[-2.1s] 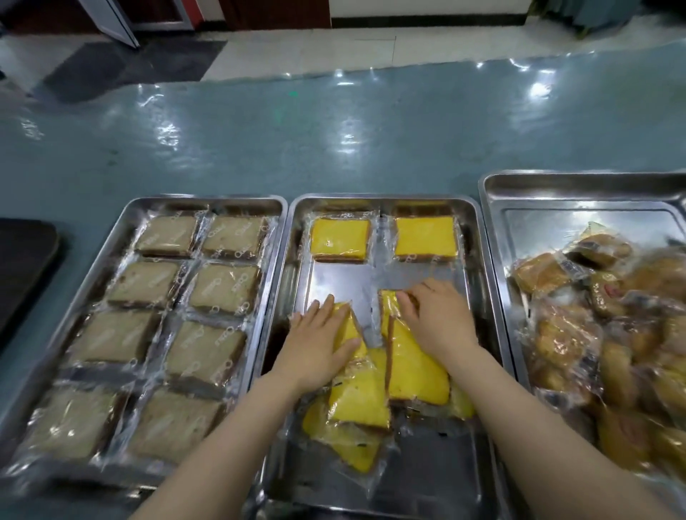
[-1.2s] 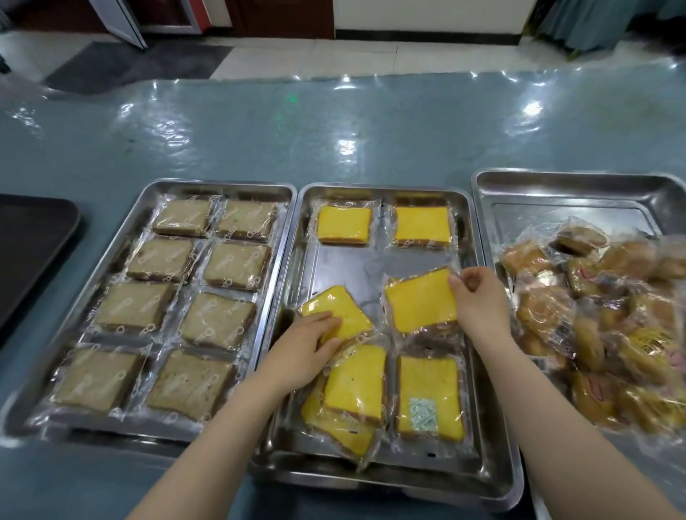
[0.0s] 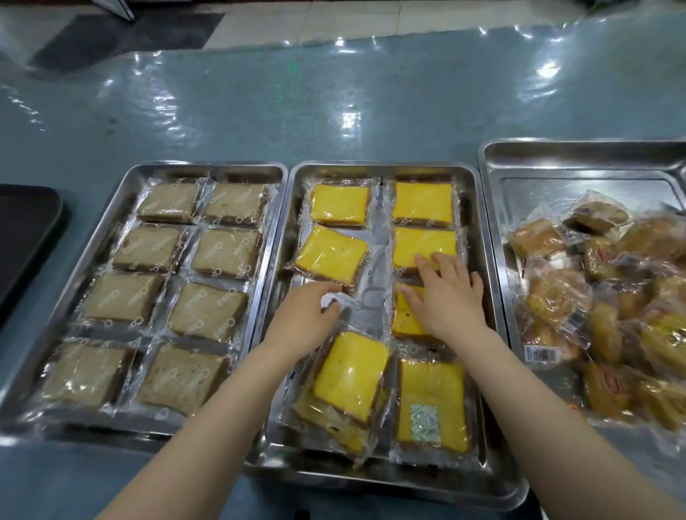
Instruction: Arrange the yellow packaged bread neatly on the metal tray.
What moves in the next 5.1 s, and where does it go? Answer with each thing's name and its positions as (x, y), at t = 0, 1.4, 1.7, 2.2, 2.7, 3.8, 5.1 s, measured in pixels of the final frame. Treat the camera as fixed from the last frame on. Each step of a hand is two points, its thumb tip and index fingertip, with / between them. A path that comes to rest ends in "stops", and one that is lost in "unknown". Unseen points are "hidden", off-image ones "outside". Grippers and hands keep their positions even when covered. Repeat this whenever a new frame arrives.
yellow packaged bread slice: (352, 374) (329, 314) (329, 304) stops
yellow packaged bread slice: (334, 416) (334, 416) (334, 416) (342, 405) (338, 393) (322, 393) (324, 385)
yellow packaged bread slice with sachet: (432, 404) (432, 404) (432, 404) (432, 396) (431, 394) (417, 368) (421, 393)
left hand: (337, 299)/(339, 282) (341, 355)/(333, 301) (347, 337)/(335, 286) (340, 369)/(343, 331) (330, 418)/(314, 348) (330, 421)/(340, 377) (364, 396)/(334, 315)
right hand: (403, 282)/(421, 250) (414, 320)/(415, 298) (416, 319)/(417, 297) (436, 350)/(433, 343) (419, 411)/(441, 345) (443, 400)/(425, 359) (400, 362)/(410, 313)

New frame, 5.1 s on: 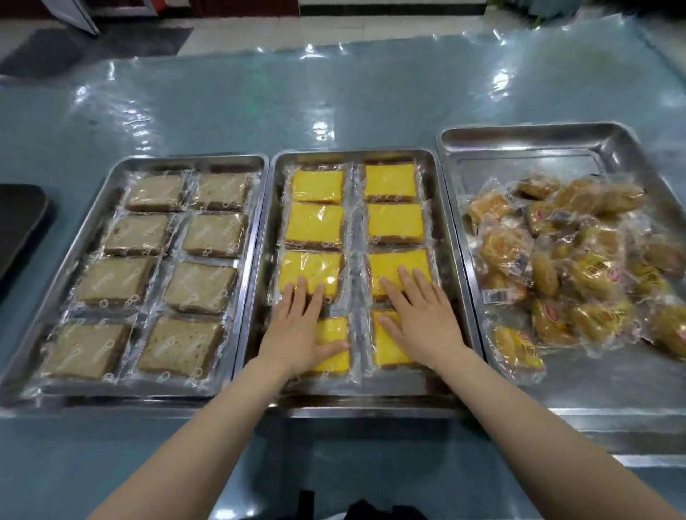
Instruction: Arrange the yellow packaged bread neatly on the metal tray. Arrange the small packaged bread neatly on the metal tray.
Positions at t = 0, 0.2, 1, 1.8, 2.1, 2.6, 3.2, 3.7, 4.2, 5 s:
small packaged bun: (488, 209) (488, 209) (488, 209) (496, 208) (482, 210) (477, 180) (480, 179) (472, 161) stops
small packaged bun: (538, 187) (538, 187) (538, 187) (547, 186) (516, 198) (538, 209) (541, 207) (534, 176) (508, 164) (518, 161)
left hand: (350, 343)/(319, 279) (349, 338)/(316, 273) (473, 329)/(462, 262) (527, 209)/(516, 182) (513, 205)/(504, 190) (493, 160)/(487, 165) (516, 185)/(507, 169) (495, 180)/(496, 157) (488, 186)/(491, 154) (488, 189)/(492, 160)
right hand: (380, 313)/(386, 273) (385, 307)/(394, 271) (560, 312)/(550, 290) (600, 178)/(591, 164) (528, 177)/(522, 178) (545, 200)/(542, 186) (547, 196)/(544, 184) (551, 179)/(543, 155) (524, 179)/(518, 145) (523, 153)/(523, 134)

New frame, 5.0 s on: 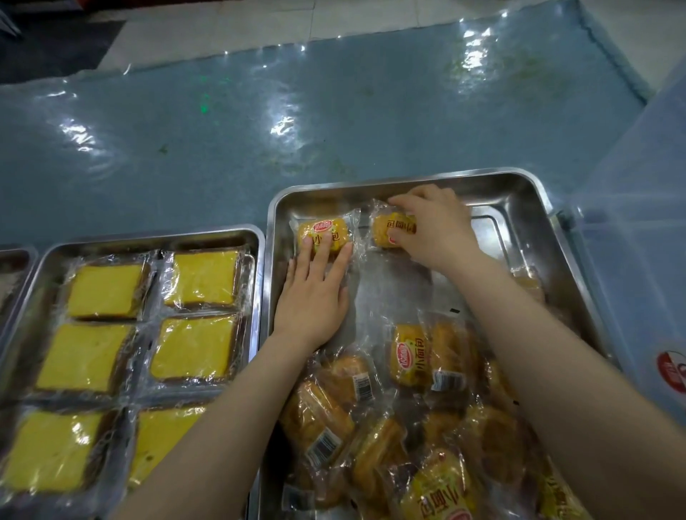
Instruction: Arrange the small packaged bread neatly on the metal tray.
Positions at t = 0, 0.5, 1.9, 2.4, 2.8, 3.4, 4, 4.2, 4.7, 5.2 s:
small packaged bun: (449, 356) (449, 356) (451, 369) (359, 334) (353, 322) (332, 288) (340, 288) stops
small packaged bun: (409, 355) (409, 355) (409, 355) (409, 355) (409, 355) (409, 355) (417, 370) (417, 356) (419, 307) (416, 291)
left hand: (343, 280)/(345, 239) (344, 281)/(340, 235) (358, 403)/(350, 352) (374, 359)/(356, 308) (328, 325)/(339, 313) (316, 328)/(300, 276) (327, 352)/(318, 311) (332, 359)/(326, 320) (329, 373)/(332, 335) (329, 373)/(332, 339)
right hand: (389, 227)/(392, 196) (403, 230)/(416, 212) (436, 357)/(448, 328) (380, 295)/(366, 312) (379, 321)/(381, 290) (365, 281)/(368, 267) (419, 368)/(413, 320) (402, 367)/(416, 301) (399, 320)/(410, 283) (403, 304)/(424, 257)

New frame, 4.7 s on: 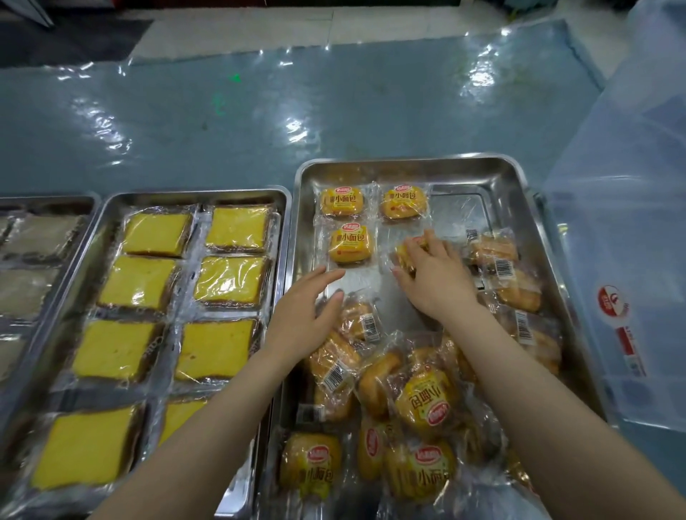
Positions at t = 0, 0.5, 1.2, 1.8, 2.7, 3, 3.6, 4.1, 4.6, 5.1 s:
small packaged bun: (493, 251) (493, 251) (457, 229) (415, 261) (473, 211) (472, 208) (463, 194) stops
small packaged bun: (517, 289) (517, 289) (517, 289) (517, 289) (517, 289) (517, 289) (517, 289) (492, 244) (473, 232) (479, 245)
left hand: (341, 290)/(343, 267) (341, 291)/(343, 272) (359, 282)/(350, 236) (388, 234)/(390, 239) (373, 247)/(362, 208) (373, 249)/(359, 213) (398, 248)/(409, 215) (405, 284)/(429, 235) (409, 286)/(428, 234) (410, 288)/(429, 236)
right hand: (397, 264)/(408, 238) (401, 250)/(420, 214) (460, 226)/(461, 212) (421, 258)/(421, 229) (496, 202)/(522, 191) (462, 227)/(457, 204) (484, 219)/(480, 212) (480, 247)/(486, 239) (488, 232)/(478, 210) (460, 255)/(485, 235)

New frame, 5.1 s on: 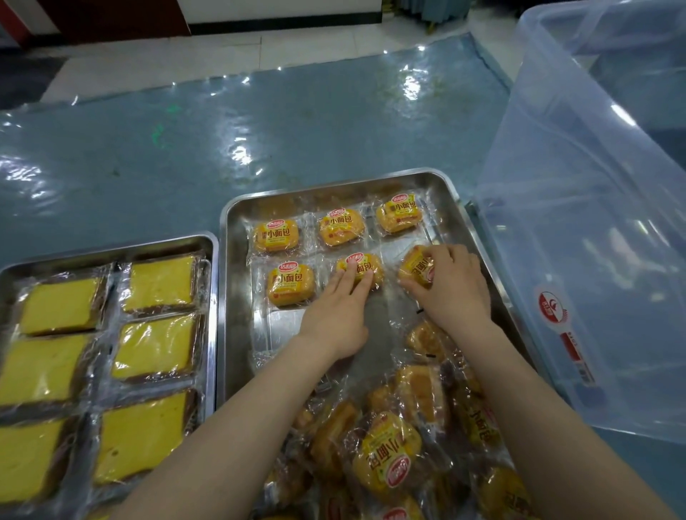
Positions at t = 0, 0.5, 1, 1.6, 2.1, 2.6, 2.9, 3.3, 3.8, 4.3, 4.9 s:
small packaged bun: (419, 266) (422, 257) (421, 266) (414, 254) stops
small packaged bun: (430, 339) (430, 339) (430, 339) (430, 339) (429, 353) (414, 342) (418, 330) (419, 327) (433, 307) (444, 306) (444, 306)
small packaged bun: hidden hidden hidden hidden (308, 376) (295, 379) (292, 378) (288, 355) (348, 337) (369, 337) (372, 325)
left hand: (359, 320)/(370, 263) (359, 318)/(370, 262) (360, 319)/(369, 262) (363, 312)/(359, 258) (318, 379)/(324, 339) (290, 407)/(276, 353) (289, 409)/(261, 357) (276, 334)/(260, 337) (350, 338)/(322, 304) (373, 314)/(348, 298) (391, 357)/(359, 294)
right hand: (404, 278)/(425, 253) (429, 267)/(418, 246) (427, 271)/(421, 241) (432, 267)/(420, 238) (432, 368)/(446, 318) (410, 364)/(400, 333) (423, 341)/(409, 331) (429, 335)/(410, 322) (428, 327)/(429, 273) (366, 380)/(366, 305) (380, 309)/(379, 300)

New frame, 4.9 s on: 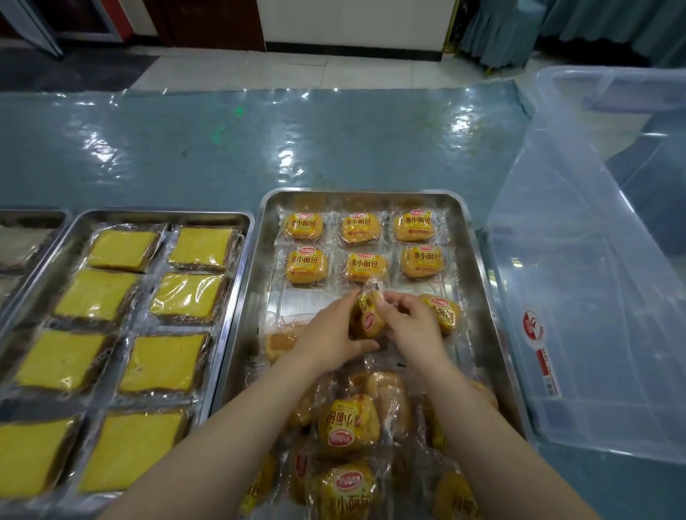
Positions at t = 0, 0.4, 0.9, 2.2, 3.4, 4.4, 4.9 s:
small packaged bun: (370, 314) (374, 322) (349, 320) (371, 318) stops
small packaged bun: (285, 343) (285, 343) (285, 343) (286, 327) (292, 306) (295, 315) (295, 315)
small packaged bun: (303, 406) (303, 406) (303, 406) (303, 406) (303, 406) (284, 389) (273, 367)
small packaged bun: (389, 401) (389, 401) (389, 401) (389, 401) (389, 401) (382, 347) (360, 369)
left hand: (380, 344)/(364, 286) (369, 316)/(350, 284) (328, 291)/(329, 294) (298, 331)/(287, 311) (275, 322)/(283, 292) (271, 390)/(272, 345) (255, 372)/(262, 330)
right hand: (378, 299)/(380, 293) (396, 301)/(378, 289) (357, 326)/(361, 278) (307, 335)/(300, 318) (301, 329)/(305, 278) (383, 373)/(395, 365) (372, 397)/(348, 369)

